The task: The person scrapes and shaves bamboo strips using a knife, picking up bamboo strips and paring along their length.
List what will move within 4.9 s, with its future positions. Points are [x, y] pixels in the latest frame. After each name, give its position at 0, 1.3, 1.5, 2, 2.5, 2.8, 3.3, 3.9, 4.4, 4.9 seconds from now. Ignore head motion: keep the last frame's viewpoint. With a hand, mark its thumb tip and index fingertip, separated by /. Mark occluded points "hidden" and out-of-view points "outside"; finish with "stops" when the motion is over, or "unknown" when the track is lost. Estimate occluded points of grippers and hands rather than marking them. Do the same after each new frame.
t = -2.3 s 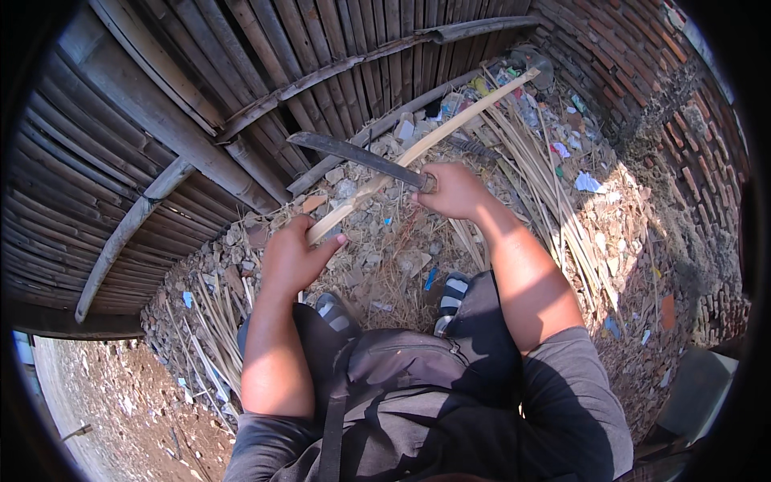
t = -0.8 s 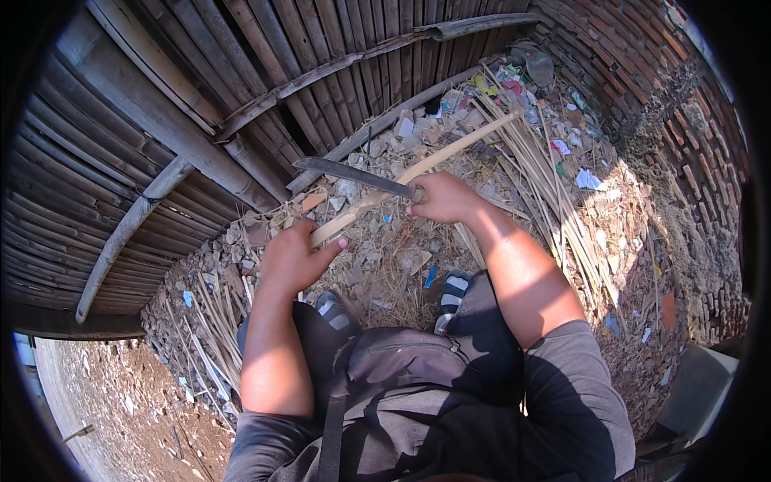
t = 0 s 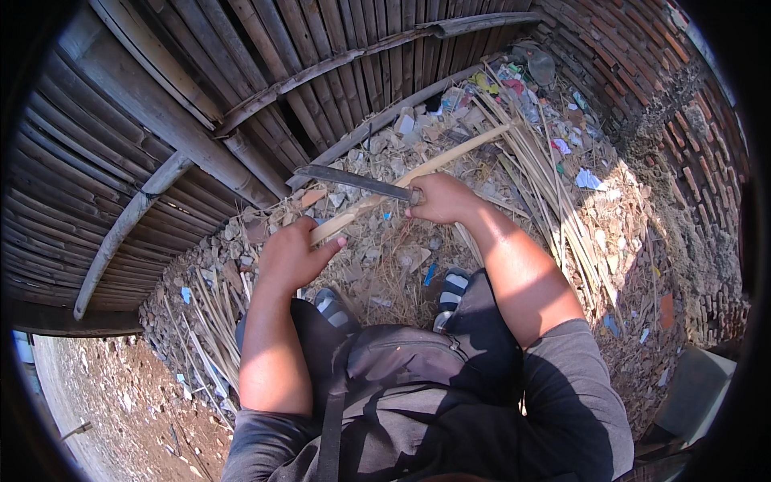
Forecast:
machete with dark blade: [364, 183] [364, 188] [366, 187] [363, 180] [360, 170] [398, 125] [401, 122] [388, 134] [370, 150] [370, 159]
wide bamboo strip with a knot: [404, 181] [399, 188] [401, 186] [401, 174] [399, 161] [400, 148] [396, 141] [396, 139] [396, 144] [397, 149]
left hand: [343, 243]/[312, 234] [343, 246]/[312, 235] [344, 246]/[313, 235] [338, 238]/[307, 232] stops
right hand: [410, 215]/[409, 192] [410, 219]/[402, 194] [413, 216]/[405, 191] [417, 208]/[417, 185] [415, 198]/[420, 180] [430, 183]/[437, 166] [432, 180]/[436, 166] [427, 184]/[432, 169] [414, 194]/[421, 176] [415, 198]/[421, 180]

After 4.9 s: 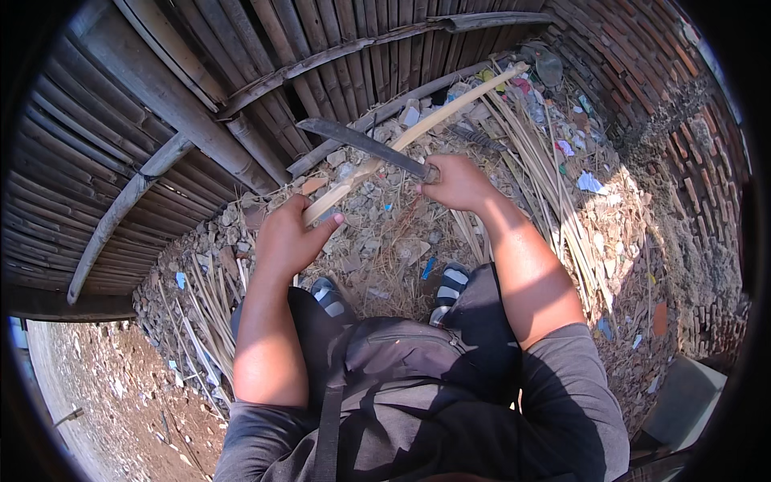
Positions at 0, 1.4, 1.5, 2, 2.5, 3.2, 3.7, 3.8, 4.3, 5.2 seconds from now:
machete with dark blade: [376, 148] [374, 155] [374, 155] [372, 162] [386, 159] [383, 147] [398, 137] [374, 159] [386, 140] [394, 121]
wide bamboo strip with a knot: [405, 140] [404, 147] [404, 148] [403, 157] [399, 152] [407, 145] [410, 155] [412, 154] [420, 141] [414, 134]
right hand: [420, 190]/[426, 172] [415, 197]/[423, 180] [415, 198]/[423, 179] [415, 201]/[420, 180] [430, 197]/[435, 179] [429, 193]/[433, 171] [437, 186]/[441, 167] [425, 195]/[429, 175] [427, 185]/[432, 167] [429, 183]/[431, 165]

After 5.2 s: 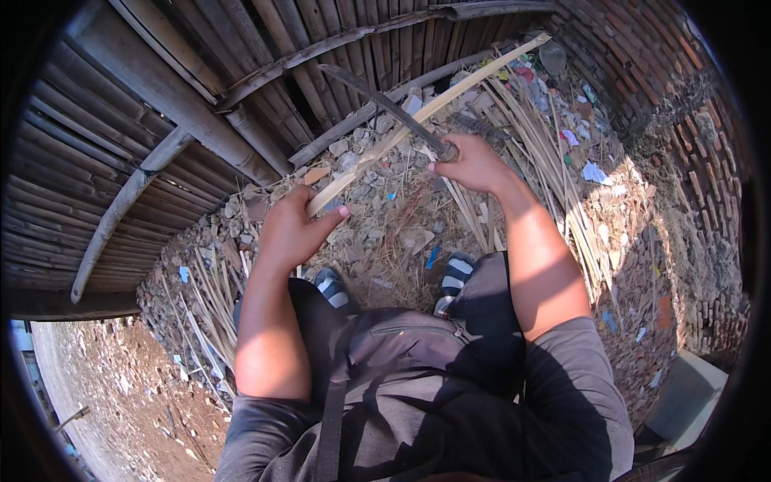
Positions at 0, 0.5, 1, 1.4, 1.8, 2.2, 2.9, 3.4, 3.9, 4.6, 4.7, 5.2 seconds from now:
machete with dark blade: [394, 110] [360, 151] [352, 166] [397, 106] [398, 106] [344, 167] [355, 165] [357, 156] [356, 159] [339, 166] [349, 168] [360, 159]
left hand: [348, 213]/[319, 207] [345, 216]/[316, 206] [349, 214]/[318, 207] [351, 210]/[320, 206] [348, 211]/[318, 206] [351, 210]/[321, 204] [354, 213]/[325, 202] [362, 204]/[329, 193] [363, 205]/[329, 194] [359, 203]/[326, 195] [360, 206]/[327, 198] [351, 203]/[321, 195]
right hand: [431, 172]/[433, 154] [416, 188]/[417, 169] [410, 193]/[414, 174] [430, 169]/[434, 150] [430, 171]/[435, 153] [405, 197]/[409, 174] [409, 205]/[407, 181] [406, 200]/[409, 182] [406, 196]/[410, 179] [403, 198]/[406, 176] [409, 202]/[411, 182] [415, 189]/[419, 169]

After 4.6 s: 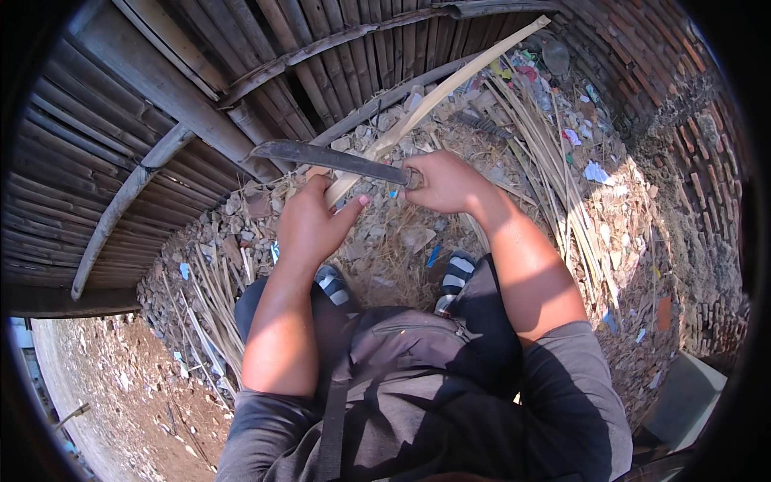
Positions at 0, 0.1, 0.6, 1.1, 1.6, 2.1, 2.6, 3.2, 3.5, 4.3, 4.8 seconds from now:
machete with dark blade: [345, 161] [355, 163] [366, 155] [357, 165] [364, 141] [501, 151] [519, 150] [553, 127] [575, 135] [532, 276] [522, 282]
wide bamboo strip with a knot: [420, 112] [427, 116] [423, 106] [421, 116] [418, 117] [392, 94] [233, 142] hidden hidden hidden hidden
left hand: [365, 199]/[332, 190] [366, 202]/[333, 194] [357, 199]/[327, 190] [357, 202]/[326, 186] [358, 200]/[325, 190] [314, 195]/[288, 196] [200, 316]/[191, 328] [288, 448]/[264, 455] [270, 413]/[263, 411] [241, 365]/[234, 356] [247, 373]/[239, 368]
right hand: [409, 195]/[412, 173] [415, 199]/[417, 179] [422, 186]/[425, 166] [419, 198]/[418, 176] [421, 180]/[423, 160] [494, 119]/[497, 123] [515, 125]/[518, 130] [530, 124]/[532, 129] [554, 136]/[559, 141] [503, 296]/[500, 290] [510, 289]/[499, 288]

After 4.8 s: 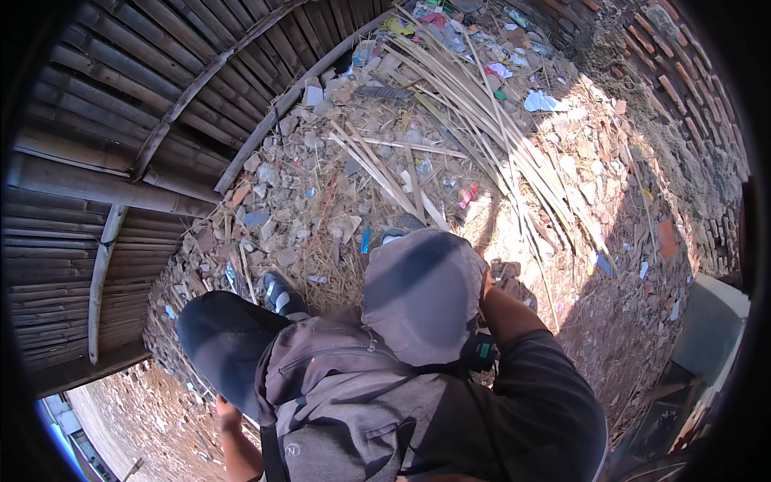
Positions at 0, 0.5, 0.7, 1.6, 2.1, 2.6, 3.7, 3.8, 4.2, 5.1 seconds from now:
machete with dark blade: [484, 241] [467, 237] [457, 218] [521, 159] [356, 142] [221, 119] [246, 184] [256, 145] [242, 176] [272, 93]
thin straight bamboo strip: hidden hidden [427, 197] [423, 126] [243, 224] [215, 187] [230, 193] [225, 191] [227, 193] [235, 166]
left hand: [234, 389]/[229, 386] [232, 395]/[233, 394] [200, 368]/[201, 366] [256, 215]/[232, 183] [230, 237]/[224, 233] [210, 221]/[212, 232] [233, 226]/[222, 232] [229, 225]/[219, 230] [230, 225]/[220, 230] [226, 222]/[211, 226]
right hand: [472, 252]/[461, 253] [464, 261]/[467, 257] [481, 253]/[486, 245] [577, 216]/[578, 194] [439, 167]/[425, 137] [268, 158]/[282, 128] [292, 200]/[300, 173] [297, 180]/[308, 156] [286, 194]/[295, 167] [302, 152]/[317, 129]

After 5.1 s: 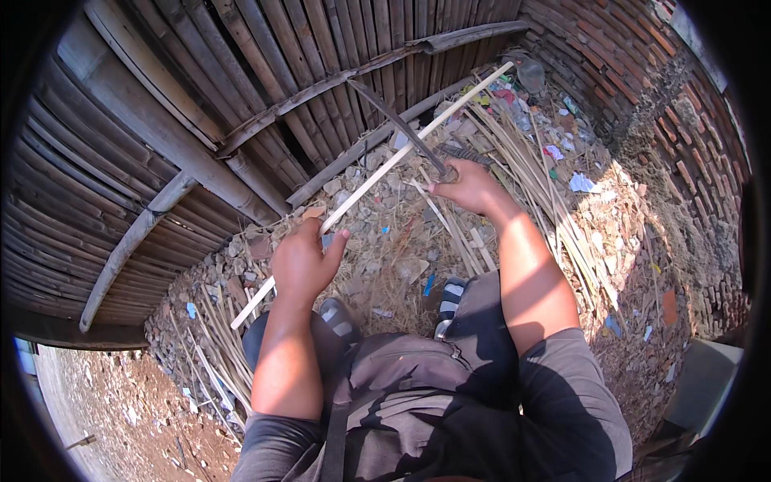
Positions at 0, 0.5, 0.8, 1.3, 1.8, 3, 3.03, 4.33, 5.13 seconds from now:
machete with dark blade: [407, 130] [409, 135] [351, 202] [399, 131] [388, 144] [388, 133] [381, 143] [342, 210] [374, 152]
thin straight bamboo strip: [367, 184] [367, 191] [371, 193] [362, 176] [353, 178] [367, 198] [369, 197] [370, 202] [365, 202]
left hand: [345, 234]/[319, 235] [347, 239]/[321, 241] [349, 239]/[324, 242] [341, 235]/[314, 242] [335, 235]/[311, 242] [349, 253]/[326, 253] [350, 252]/[327, 253] [352, 258]/[329, 256] [350, 262]/[328, 259]
right hand: [426, 191]/[436, 174] [432, 198]/[441, 181] [402, 230]/[407, 205] [422, 197]/[435, 174] [424, 195]/[432, 173] [417, 194]/[425, 174] [417, 196]/[425, 176] [395, 232]/[397, 211] [412, 208]/[413, 189]

